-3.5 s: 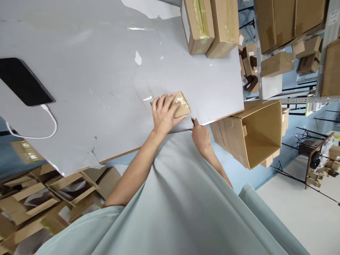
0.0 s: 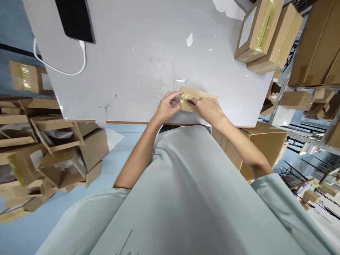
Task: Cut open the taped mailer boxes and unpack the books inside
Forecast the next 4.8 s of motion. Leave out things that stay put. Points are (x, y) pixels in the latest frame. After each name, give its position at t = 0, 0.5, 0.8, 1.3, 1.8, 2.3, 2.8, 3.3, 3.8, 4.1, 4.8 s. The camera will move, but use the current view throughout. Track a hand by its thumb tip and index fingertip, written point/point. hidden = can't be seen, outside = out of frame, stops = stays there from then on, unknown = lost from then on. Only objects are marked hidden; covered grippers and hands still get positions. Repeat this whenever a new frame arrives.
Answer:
small taped cardboard box: (199, 100) (199, 103) (202, 106) (187, 104) (203, 108) (205, 108) stops
red and black utility knife: (192, 103) (210, 106) (227, 116) (220, 113) (221, 105) (221, 105) (224, 106) (201, 120) (198, 119) (196, 122) (228, 119)
left hand: (181, 104)/(183, 94) (181, 105)/(184, 94) (184, 106)/(187, 96) (166, 99)/(166, 89) unknown
right hand: (194, 105)/(193, 103) (212, 110)/(210, 109) (229, 118)/(228, 117) (217, 110)/(215, 113) (217, 106)/(216, 102) (219, 105)/(217, 103) (221, 107)/(221, 101) (202, 124)/(201, 113) (198, 126)/(200, 115) (199, 131)/(198, 120) (227, 123)/(229, 116)

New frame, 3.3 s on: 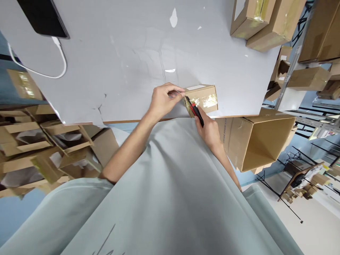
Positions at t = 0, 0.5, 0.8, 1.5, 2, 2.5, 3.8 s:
red and black utility knife: (196, 113) (192, 112) (191, 115) (226, 109) (221, 110) (216, 106) (218, 111)
left hand: (185, 93)/(185, 92) (185, 93)/(186, 93) (184, 92)/(185, 92) (195, 103)/(196, 92) (209, 116)/(218, 104) (208, 113)/(214, 105) (208, 115)/(215, 106)
right hand: (196, 117)/(195, 106) (193, 119)/(195, 108) (194, 125)/(193, 112) (224, 115)/(226, 106) (220, 114)/(221, 105) (213, 118)/(219, 103) (214, 119)/(220, 106)

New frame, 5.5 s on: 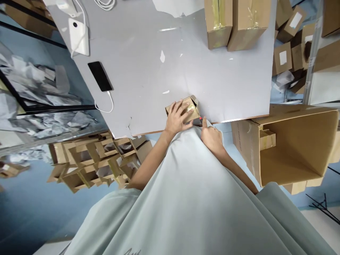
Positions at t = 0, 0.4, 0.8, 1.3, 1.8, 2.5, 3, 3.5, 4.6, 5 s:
small taped cardboard box: (183, 110) (183, 111) (181, 109) (179, 105) (174, 108) (167, 108) (183, 105) (181, 108) (182, 106) (181, 111)
red and black utility knife: (201, 120) (225, 100) (228, 105) stops
left hand: (193, 121)/(194, 112) (174, 117)/(164, 108) (172, 115)/(166, 108) (167, 109)/(164, 100) (160, 108)/(162, 100) (154, 111)/(156, 105) (168, 111)/(169, 110) (168, 112)/(167, 113) (172, 121)/(177, 110) (174, 120)/(175, 111)
right hand: (205, 129)/(206, 117) (226, 104)/(228, 103) (197, 110)/(196, 99) (196, 108)/(193, 102) (186, 114)/(188, 108) (180, 109)/(183, 108) (201, 105)/(202, 102) (197, 107)/(200, 107) (197, 92)/(198, 84) (189, 111)/(190, 111)

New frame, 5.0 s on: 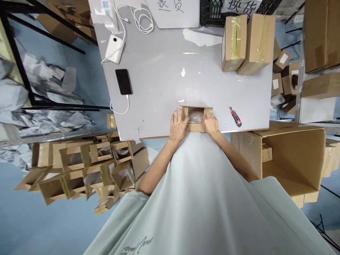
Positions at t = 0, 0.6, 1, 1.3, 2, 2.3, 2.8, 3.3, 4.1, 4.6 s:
green and yellow book: hidden (196, 122) (196, 122) (196, 122) (196, 115) (197, 115) (198, 116) (196, 116) (190, 113) (202, 116)
translucent white wrapping sheet: (196, 115) (196, 115) (196, 115) (196, 115) (195, 113) (195, 113) (196, 115) (192, 113) (185, 105) (169, 120)
left hand: (187, 126)/(190, 118) (180, 120)/(180, 116) (188, 121)/(191, 108) (187, 124)/(193, 109) (191, 116)/(195, 113) (190, 115)/(193, 117) (189, 117)/(192, 118) (185, 116)/(185, 111) (184, 112)/(184, 109) (166, 105)/(179, 106)
right hand: (202, 119)/(202, 119) (217, 123)/(215, 123) (208, 124)/(204, 124) (206, 121)/(203, 122) (207, 116)/(203, 115) (208, 116)/(205, 116) (206, 118)/(205, 117) (205, 118)/(206, 120) (201, 115)/(197, 114) (208, 121)/(197, 123)

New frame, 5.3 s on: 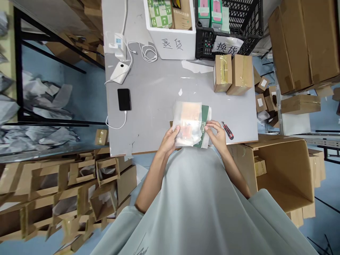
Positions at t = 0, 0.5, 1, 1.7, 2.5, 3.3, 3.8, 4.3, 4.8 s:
small taped cardboard box: (172, 125) (172, 125) (172, 125) (190, 126) (189, 127) (180, 125) stops
green and yellow book: (200, 126) (220, 124) (227, 124) (219, 128) (216, 136) (188, 125) (184, 123) (188, 118) (190, 127)
translucent white wrapping sheet: (188, 124) (183, 127) (198, 127) (186, 126) (186, 126) hidden hidden hidden hidden
left hand: (180, 125)/(184, 125) (171, 128)/(170, 124) (193, 130)/(195, 128) (188, 121)/(191, 114) (198, 127)/(201, 124) (176, 129)/(176, 128) (179, 127)/(177, 128) (191, 129)/(190, 125) (172, 129)/(175, 127)
right hand: (205, 127)/(204, 128) (227, 125)/(228, 132) (234, 125)/(234, 130) (227, 128)/(228, 133) (224, 136)/(224, 141) (198, 126)/(196, 123) (192, 128)/(192, 121) (191, 132)/(190, 126) (199, 135)/(198, 132)

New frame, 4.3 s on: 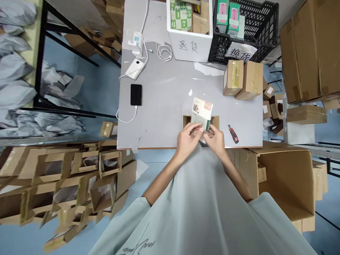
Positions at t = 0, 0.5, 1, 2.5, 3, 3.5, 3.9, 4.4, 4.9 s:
green and yellow book: (201, 118) (202, 126) (205, 124) (203, 126) (200, 127) (192, 129) (183, 130) (166, 132) (184, 127)
left hand: (204, 128)/(202, 125) (185, 127)/(186, 126) (187, 126)/(187, 129) (189, 142)/(186, 137) (188, 143)/(185, 136) (181, 143)/(179, 138) (168, 144)/(169, 138) (148, 145)/(153, 139) (180, 147)/(179, 142)
right hand: (202, 132)/(201, 126) (211, 135)/(209, 133) (214, 134)/(212, 132) (214, 138)/(211, 129) (213, 138)/(209, 129) (208, 140)/(201, 133) (198, 142)/(191, 134) (179, 146)/(170, 137) (173, 143)/(177, 135)

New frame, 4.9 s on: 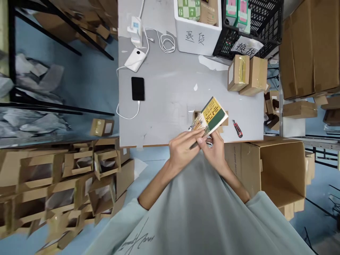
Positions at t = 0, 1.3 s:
green and yellow book: (209, 120) (225, 124)
left hand: (206, 139)/(205, 135) (212, 127)/(214, 134)
right hand: (200, 136)/(199, 129) (235, 128)/(228, 126)

